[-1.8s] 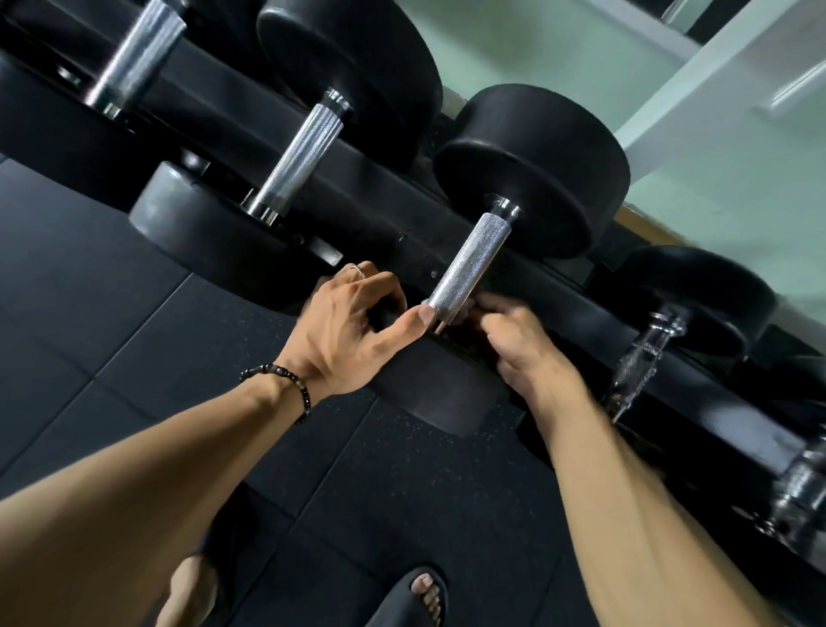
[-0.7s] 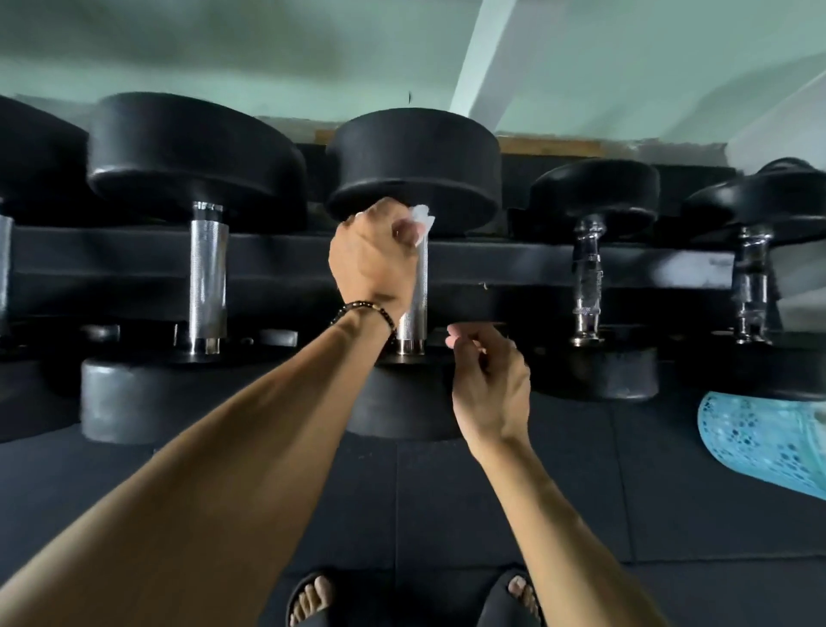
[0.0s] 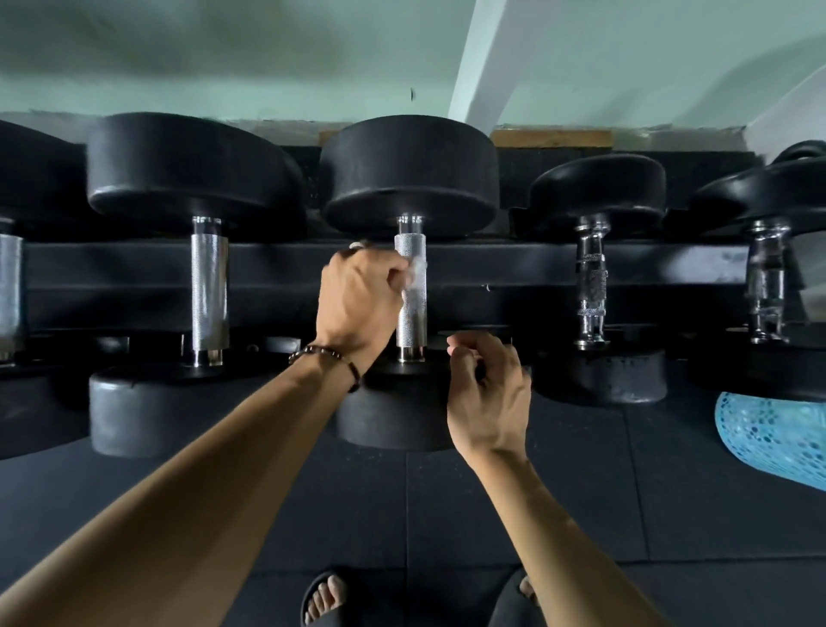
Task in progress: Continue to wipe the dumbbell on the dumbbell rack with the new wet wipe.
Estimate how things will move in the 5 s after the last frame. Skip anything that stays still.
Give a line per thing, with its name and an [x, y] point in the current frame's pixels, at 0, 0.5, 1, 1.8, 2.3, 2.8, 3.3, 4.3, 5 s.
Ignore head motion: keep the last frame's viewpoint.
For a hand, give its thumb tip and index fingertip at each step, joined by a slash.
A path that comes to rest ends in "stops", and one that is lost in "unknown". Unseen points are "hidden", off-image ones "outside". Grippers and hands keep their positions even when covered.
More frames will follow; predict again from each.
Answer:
white wet wipe: [414, 274] [427, 243] [431, 307] [412, 337] [409, 265] [408, 259] [418, 284] [404, 271] [395, 274]
left hand: [410, 264]/[411, 277] [412, 237]/[414, 265] [426, 304]/[417, 316] [411, 330]/[401, 329] [410, 264]/[401, 261] [412, 252]/[402, 246] [421, 273]/[416, 273] [408, 271]/[398, 273] [384, 287]/[390, 277]
right hand: [468, 349]/[446, 336] [468, 348]/[445, 335] [468, 349]/[445, 338] [467, 350]/[445, 344] [470, 351]/[445, 342] [458, 344]/[442, 344] [440, 346]/[443, 341] [440, 347]/[442, 359] [442, 346]/[442, 360]

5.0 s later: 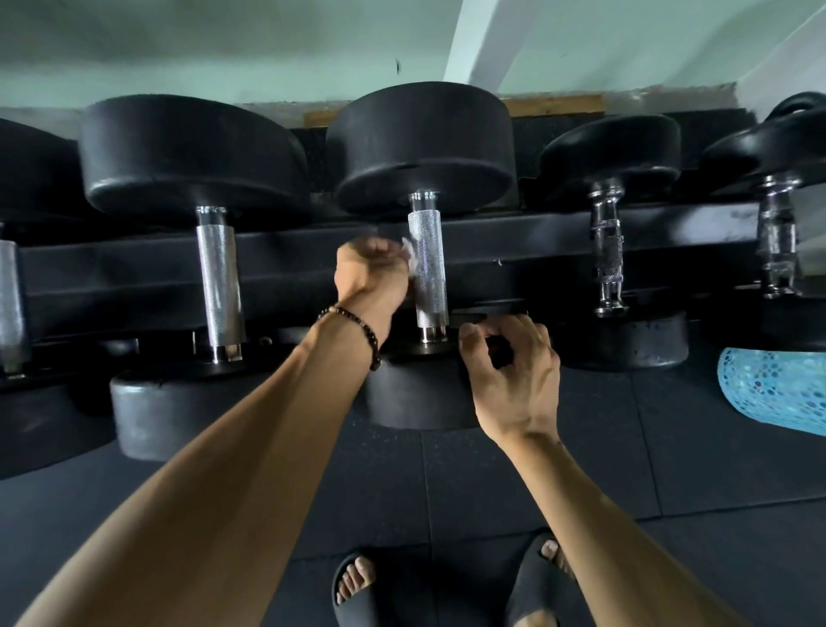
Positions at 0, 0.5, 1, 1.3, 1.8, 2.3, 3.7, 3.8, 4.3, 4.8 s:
white wet wipe: [409, 255] [407, 271] [407, 270] [403, 253] [433, 232] [450, 315] [313, 327] [291, 332] [213, 232] [201, 224]
left hand: [399, 268]/[405, 258] [416, 286]/[420, 267] [401, 276]/[409, 267] [408, 266]/[419, 254] [422, 250]/[442, 236] [419, 316]/[444, 313] [309, 323]/[322, 311] [247, 319]/[260, 316] [156, 346]/[154, 387] [158, 351]/[163, 384]
right hand: [470, 323]/[467, 338] [469, 324]/[469, 340] [470, 324]/[468, 339] [471, 324]/[469, 338] [469, 324]/[471, 339] [470, 322]/[471, 340] [340, 337]/[318, 329] [325, 341]/[300, 334] [231, 247]/[225, 242] [246, 246]/[226, 246]

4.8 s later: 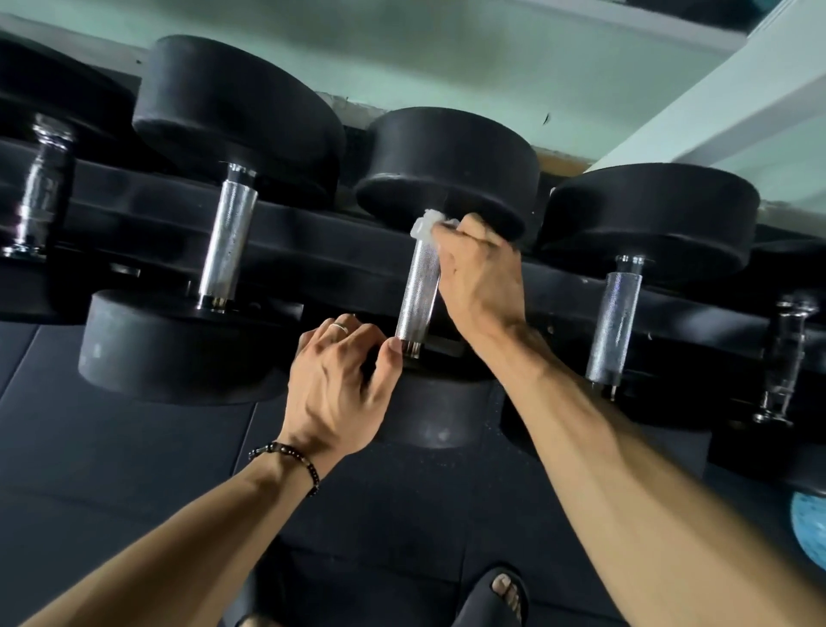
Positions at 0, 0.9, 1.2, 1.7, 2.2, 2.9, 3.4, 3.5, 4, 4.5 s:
white wet wipe: [429, 226] [410, 344] [420, 335] [413, 293] [445, 238] [440, 266] [425, 335] [438, 290] [449, 252] [433, 339]
right hand: [458, 256]/[444, 252] [422, 353]/[417, 354] [425, 337]/[421, 335] [417, 293]/[424, 299] [447, 226]/[442, 241] [457, 263]/[442, 281] [429, 315]/[429, 327] [445, 274]/[440, 285] [447, 271]/[429, 247] [436, 346]/[423, 336]

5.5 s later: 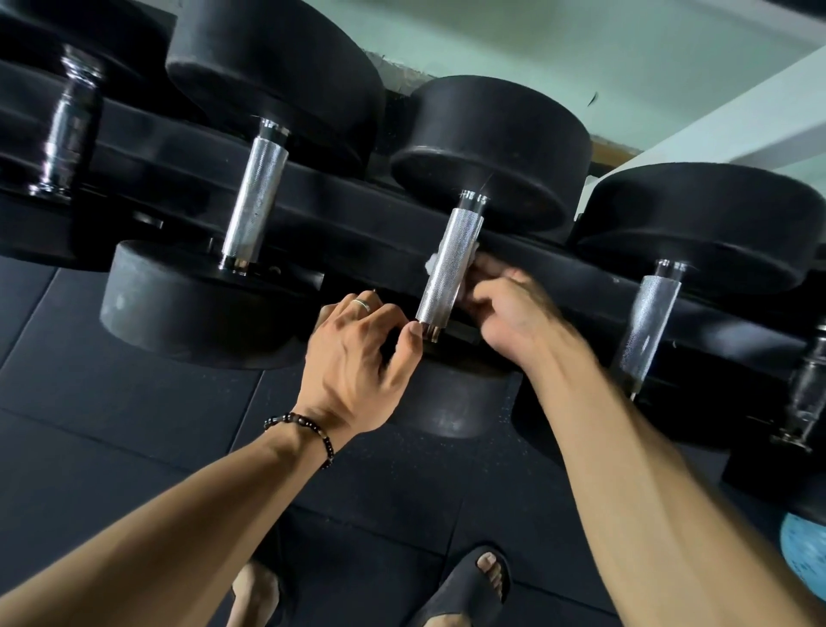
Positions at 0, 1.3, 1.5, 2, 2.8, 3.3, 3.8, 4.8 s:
white wet wipe: [445, 265] [465, 300] [447, 303] [464, 218] [476, 219] [463, 249] [445, 277] [426, 297]
left hand: [411, 317]/[394, 348] [416, 320]/[411, 333] [442, 324]/[454, 271] [461, 206]/[452, 209] [472, 206]/[475, 208] [481, 242]/[443, 256] [467, 283]/[435, 271] [438, 301]/[420, 286]
right hand: [470, 311]/[448, 263] [474, 310]/[465, 294] [453, 320]/[451, 298] [478, 337]/[463, 324] [461, 339]/[456, 335] [462, 338]/[452, 339] [463, 339]/[452, 343] [461, 339]/[460, 338]

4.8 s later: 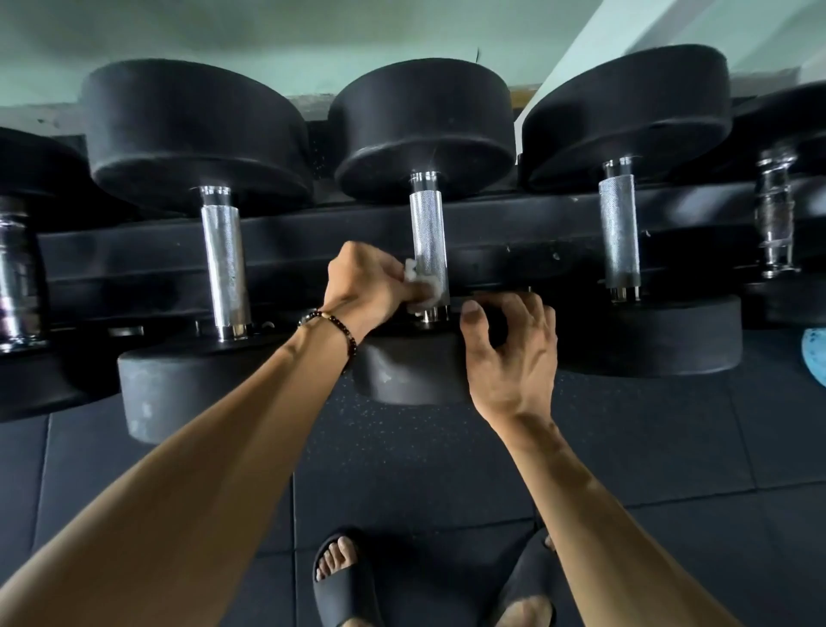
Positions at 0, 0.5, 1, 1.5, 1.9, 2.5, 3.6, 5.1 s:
white wet wipe: [421, 284] [421, 243] [424, 280] [411, 224] [412, 226] [411, 254] [408, 233] [447, 294]
left hand: [432, 283]/[410, 277] [432, 247]/[411, 240] [439, 279]/[414, 276] [419, 218]/[410, 221] [414, 228]/[423, 234] [408, 257]/[419, 243] [408, 261]/[423, 247] [412, 306]/[434, 291]
right hand: [474, 302]/[469, 305] [473, 303]/[468, 309] [470, 302]/[482, 295] [473, 302]/[483, 298] [473, 302]/[478, 301] [473, 302]/[474, 303] stops

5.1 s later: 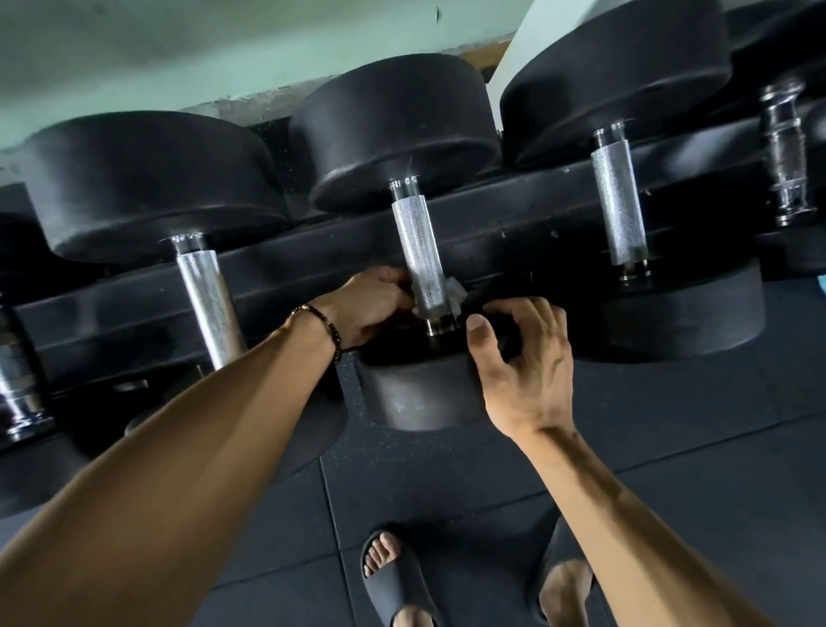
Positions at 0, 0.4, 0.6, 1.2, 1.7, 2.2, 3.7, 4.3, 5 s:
white wet wipe: [447, 296] [405, 302] [394, 298] [289, 342] [194, 248] [186, 268] [219, 322] [218, 253] [243, 371]
left hand: [413, 315]/[433, 294] [391, 304]/[414, 291] [379, 302]/[392, 285] [259, 352]/[280, 356] [170, 395]/[196, 415] stops
right hand: [476, 315]/[478, 315] [475, 317]/[476, 320] [468, 322]/[466, 305] [322, 338]/[295, 347] [200, 241]/[202, 241] [215, 270]/[189, 269] [221, 312]/[221, 317] [227, 254]/[217, 253] [237, 364]/[248, 363]

